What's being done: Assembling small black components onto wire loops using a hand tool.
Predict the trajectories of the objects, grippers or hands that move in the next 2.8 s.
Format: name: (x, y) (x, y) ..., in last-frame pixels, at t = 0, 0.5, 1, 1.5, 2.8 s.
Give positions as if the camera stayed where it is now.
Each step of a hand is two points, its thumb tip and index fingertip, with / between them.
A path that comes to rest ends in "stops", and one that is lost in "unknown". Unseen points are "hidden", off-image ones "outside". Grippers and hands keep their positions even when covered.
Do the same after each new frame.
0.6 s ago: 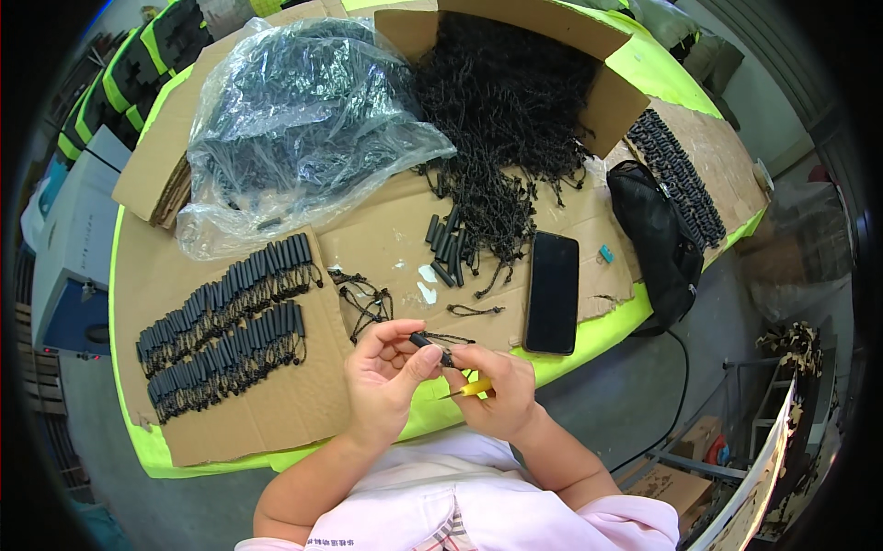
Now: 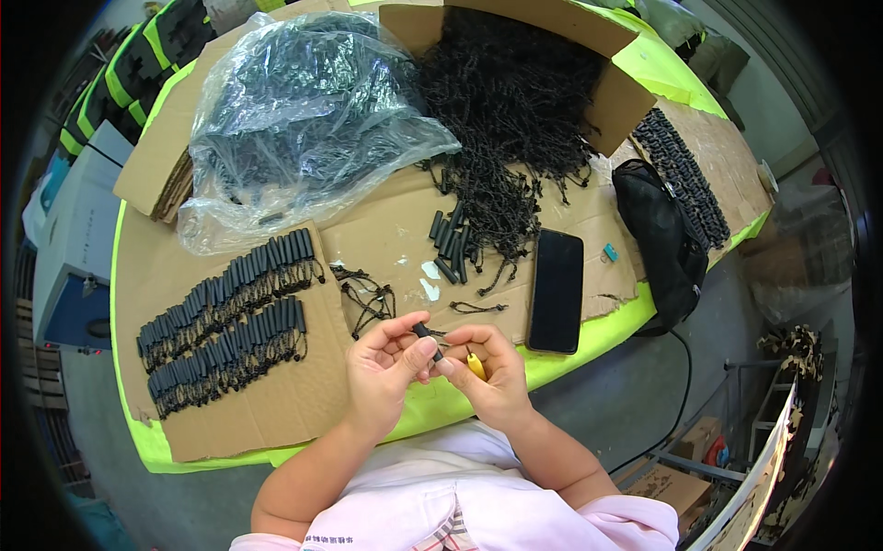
yellow-handled hook tool: (476, 365) (476, 350) (476, 337) (529, 319) (458, 391)
black tube with cord loop: (428, 342) (406, 332) (296, 311) stops
small black tube: (446, 270) (446, 270) (446, 270) (463, 267) (417, 344)
black cord loop: (475, 307) (475, 307) (475, 307) (494, 311) (448, 355)
left hand: (430, 345)/(424, 316) (407, 330)/(392, 312) (303, 313)/(297, 296) (444, 293)/(456, 276) (411, 345)/(405, 319)
right hand: (441, 365)/(449, 336) (449, 365)/(439, 337) (468, 340)/(471, 320) (507, 314)/(503, 308) (452, 375)/(453, 360)

